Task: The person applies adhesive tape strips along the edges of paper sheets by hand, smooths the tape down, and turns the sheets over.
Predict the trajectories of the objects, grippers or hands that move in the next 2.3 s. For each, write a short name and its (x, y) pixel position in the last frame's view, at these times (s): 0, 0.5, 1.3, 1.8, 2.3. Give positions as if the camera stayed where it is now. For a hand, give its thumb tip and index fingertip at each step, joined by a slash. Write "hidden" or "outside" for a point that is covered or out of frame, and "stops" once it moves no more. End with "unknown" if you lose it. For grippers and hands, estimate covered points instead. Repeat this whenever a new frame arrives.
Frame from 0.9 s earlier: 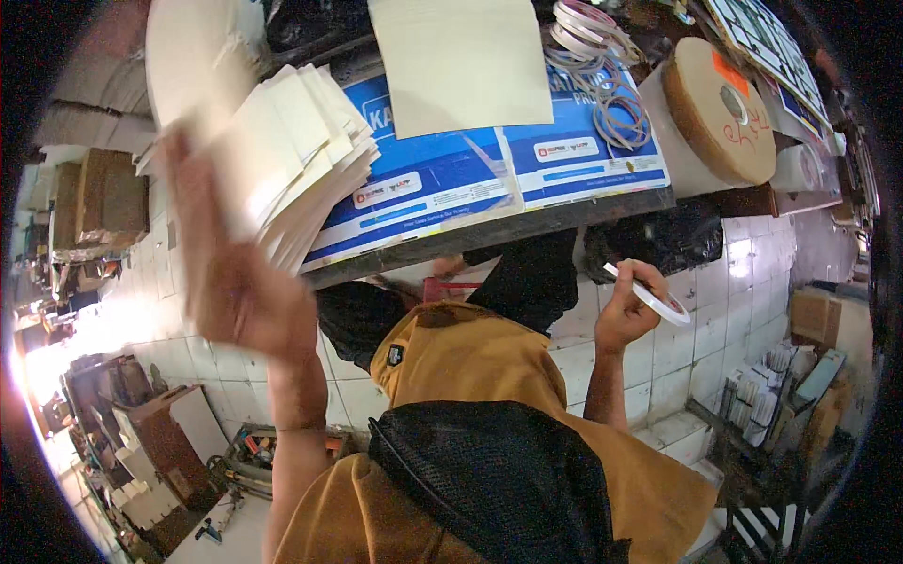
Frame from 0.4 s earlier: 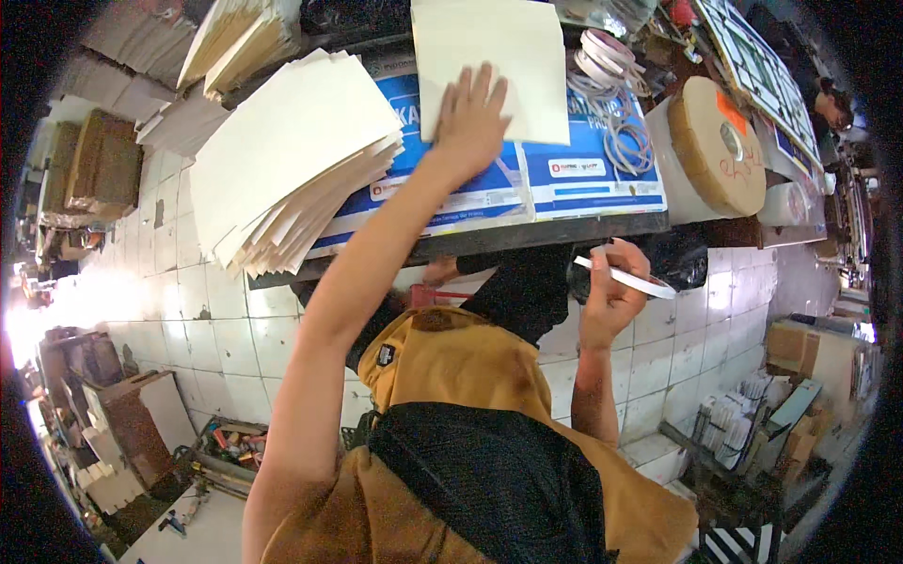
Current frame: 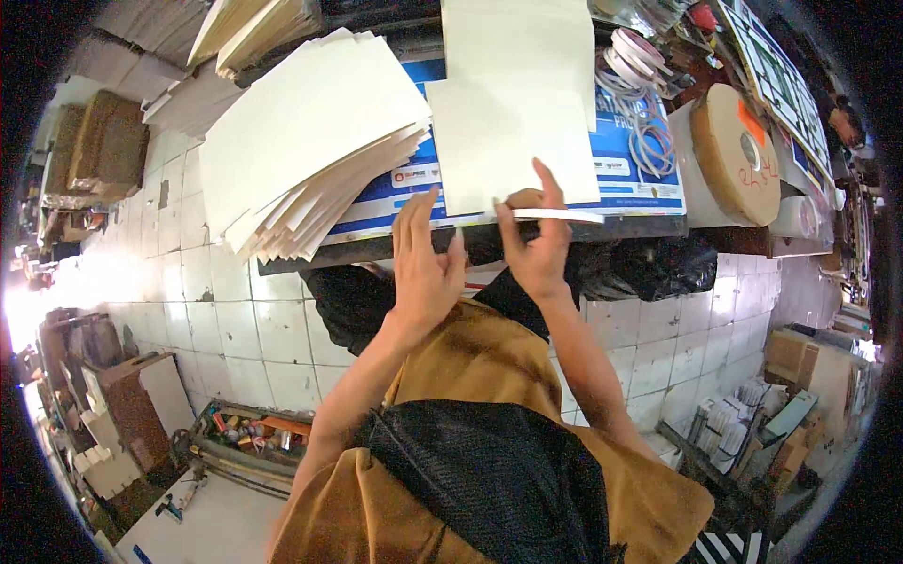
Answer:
thin white tape roll: (556, 216) (517, 207) (618, 199) (518, 207) (520, 208)
left hand: (461, 229)/(439, 184) (451, 265)/(435, 214) (466, 255)/(446, 212) (455, 258)/(427, 218) (467, 259)/(443, 210)
right hand: (503, 205)/(538, 161) (461, 204)/(474, 162) (554, 179)/(581, 157) (465, 204)/(468, 179) (463, 206)/(480, 178)

